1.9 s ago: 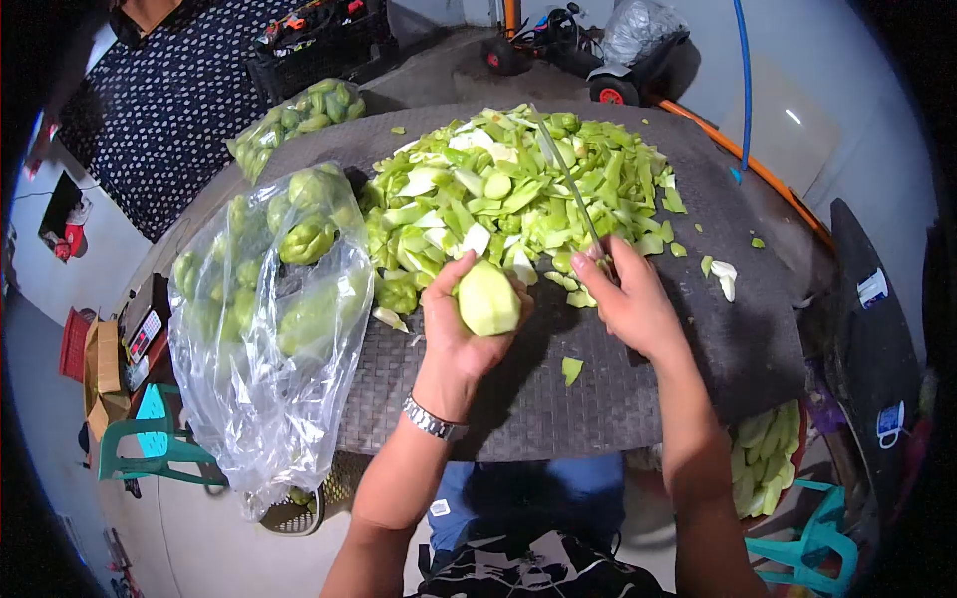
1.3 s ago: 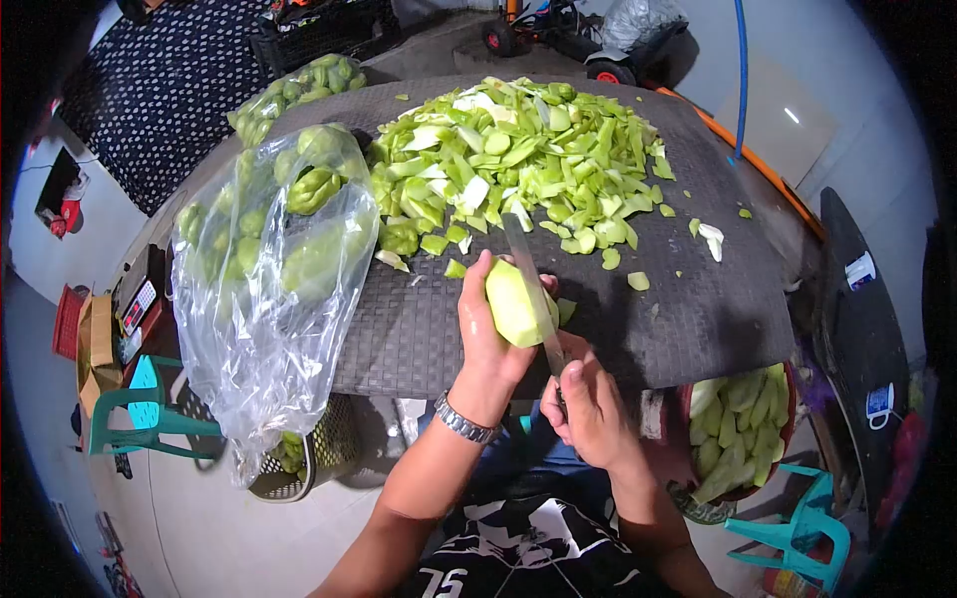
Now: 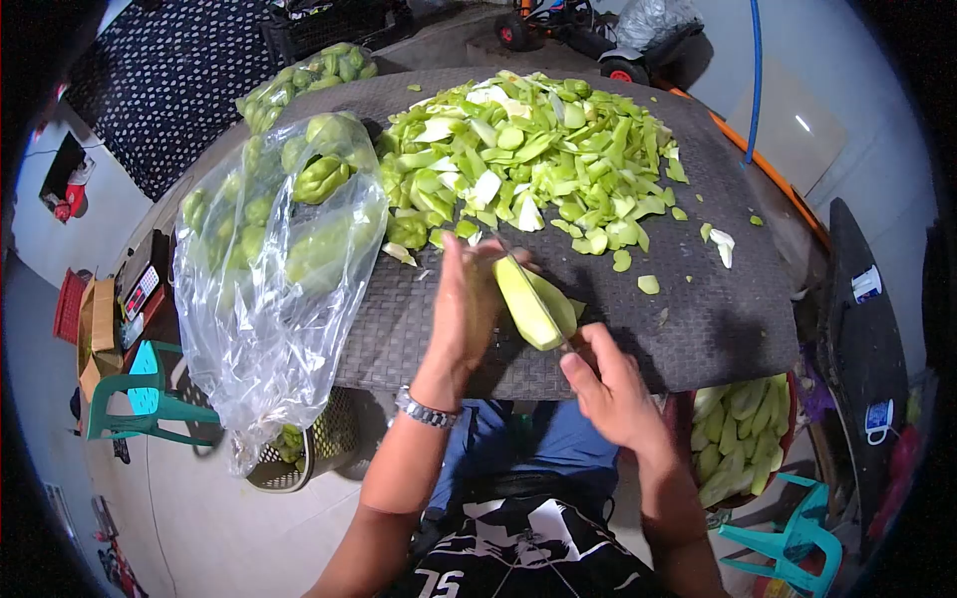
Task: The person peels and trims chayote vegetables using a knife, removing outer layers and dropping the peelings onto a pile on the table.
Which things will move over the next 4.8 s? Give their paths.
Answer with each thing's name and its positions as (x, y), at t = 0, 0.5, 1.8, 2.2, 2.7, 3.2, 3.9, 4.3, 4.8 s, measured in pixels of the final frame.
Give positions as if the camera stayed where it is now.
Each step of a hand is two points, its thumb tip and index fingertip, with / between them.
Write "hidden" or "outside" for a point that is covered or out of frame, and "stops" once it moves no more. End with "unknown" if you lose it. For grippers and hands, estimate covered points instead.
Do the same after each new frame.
kitchen knife: (550, 320) (568, 328) (583, 316) (594, 316) (655, 300) (577, 287) (515, 299) (619, 185) (552, 292)
peeled chayote, cut down to a half: (534, 305) (551, 313) (568, 305) (532, 295) (561, 278) (495, 281) (504, 308) (503, 280) (501, 243)
left hand: (439, 235)/(508, 246) (510, 332)/(550, 263) (590, 290)/(583, 247) (556, 304)/(514, 248) (567, 311)/(534, 284) (492, 260)/(511, 252) (483, 283)/(508, 277) (467, 256)/(506, 247) (447, 214)/(502, 195)
right hand: (563, 357)/(573, 347) (578, 355)/(590, 346) (581, 332)/(594, 338) (590, 314)/(594, 342) (635, 321)/(634, 328) (573, 330)/(594, 322) (526, 333)/(559, 289) (638, 194)/(642, 197) (570, 328)/(583, 316)

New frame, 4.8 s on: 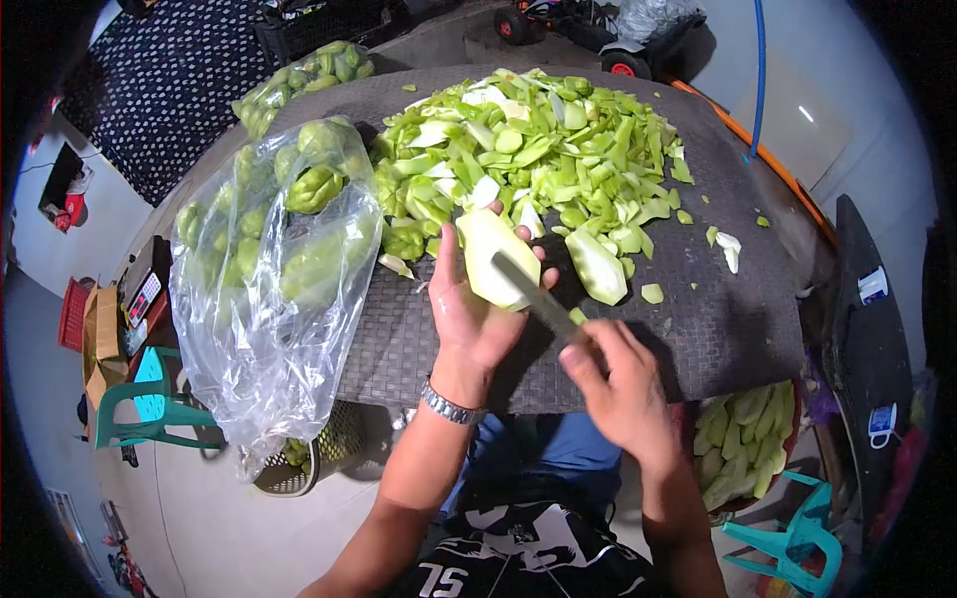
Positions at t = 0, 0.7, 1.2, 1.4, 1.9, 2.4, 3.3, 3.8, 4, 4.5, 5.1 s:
kitchen knife: (550, 311) (574, 366) (553, 376) (555, 375) (549, 369) (542, 364) (538, 363) (532, 363) (578, 356) (577, 376) (571, 376)
peeled chayote, cut down to a half: (498, 260) (518, 286) (520, 289) (518, 289) (511, 296) (495, 300) (500, 302) (513, 295) (502, 295) (506, 314) (528, 320)
left hand: (441, 230)/(498, 209) (472, 244)/(534, 219) (462, 239)/(524, 250) (458, 239)/(519, 250) (439, 253)/(513, 257) (408, 283)/(491, 265) (455, 294)/(489, 261) (468, 266)/(502, 244) (452, 255)/(495, 236) (463, 276)/(510, 252) (493, 277)/(538, 268)
right hand: (568, 351)/(583, 334) (586, 382)/(580, 430) (562, 412)/(600, 398) (564, 409)/(601, 397) (561, 401)/(594, 394) (555, 392)/(589, 386) (547, 407)/(569, 406) (561, 410)/(568, 383) (575, 410)/(573, 374) (585, 420)/(594, 360) (574, 414)/(587, 354)

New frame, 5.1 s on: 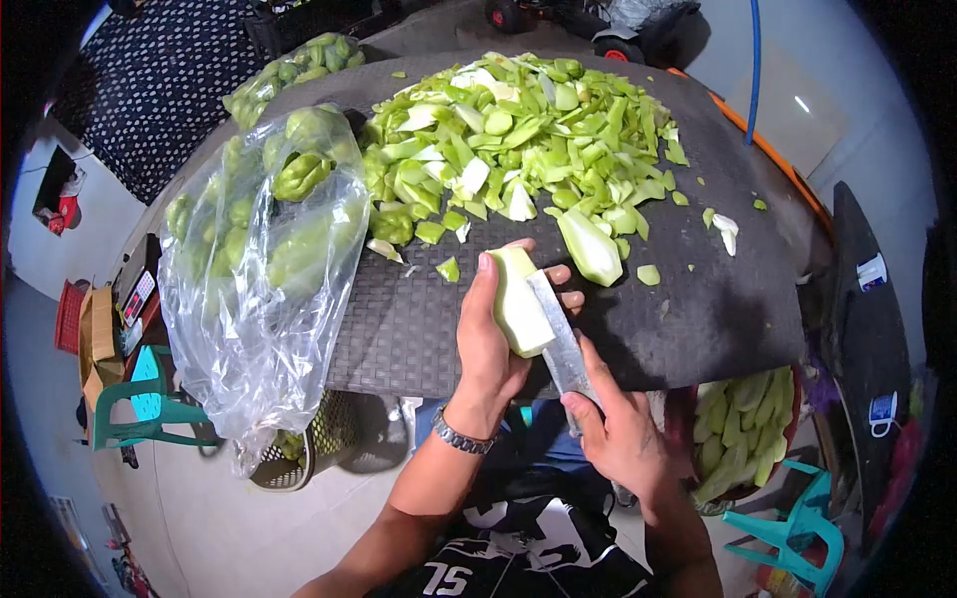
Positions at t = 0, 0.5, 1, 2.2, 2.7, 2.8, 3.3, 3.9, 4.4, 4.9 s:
kitchen knife: (565, 359) (581, 373) (575, 361) (579, 287) (718, 374) (768, 383) hidden hidden hidden hidden
peeled chayote, cut down to a half: (519, 300) (520, 311) (517, 301) (484, 262) (704, 350) (759, 364) (778, 399) hidden hidden hidden
peeled chayote half: (591, 247) (591, 247) (591, 247) (591, 247) (591, 247) (591, 247) (596, 264) (575, 269) (547, 269) (549, 295)
left hand: (482, 256)/(529, 247) (499, 260)/(537, 256) (489, 255)/(521, 259) (457, 232)/(488, 233) (678, 338)/(660, 290) (644, 279)/(610, 220) (605, 297)/(581, 244) (577, 300)/(564, 252) (583, 276)/(573, 262) (579, 309)/(571, 275)
right hand: (569, 399)/(582, 335) (591, 400)/(580, 349) (573, 380)/(565, 344) (572, 284)/(554, 283) (702, 378)/(700, 361) (767, 376)/(763, 374) (774, 408)/(792, 412) (782, 402)/(801, 404) (770, 419)/(774, 437) (772, 369)/(780, 357)

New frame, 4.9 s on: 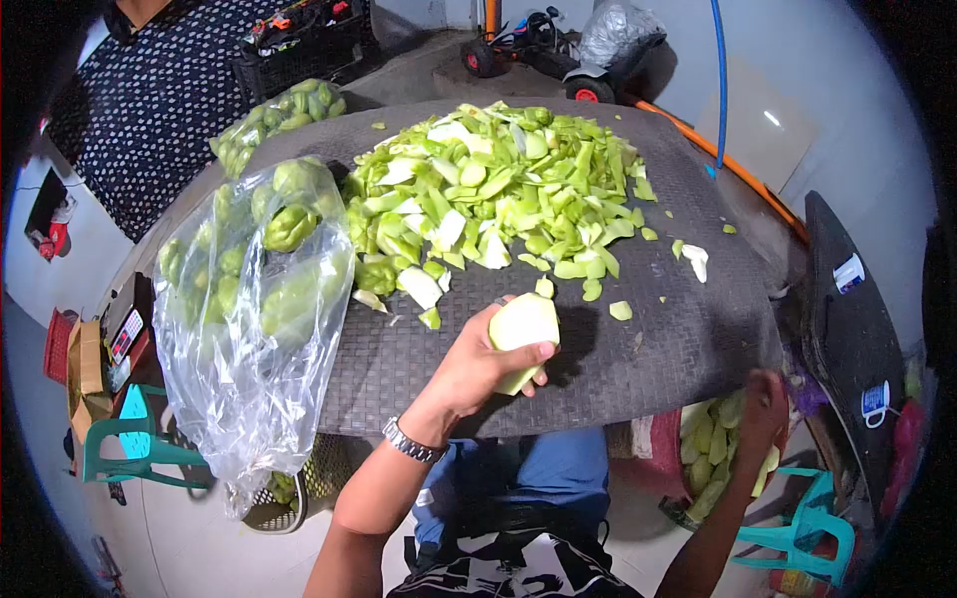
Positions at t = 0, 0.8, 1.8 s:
kitchen knife: hidden (515, 251) (491, 224)
peeled chayote half: (523, 338) (523, 238) (488, 257)
left hand: (552, 349)/(544, 318) (534, 274)/(523, 230) (505, 270)/(498, 245)
right hand: (751, 384)/(758, 371) (510, 277)/(535, 204) (503, 241)/(515, 250)

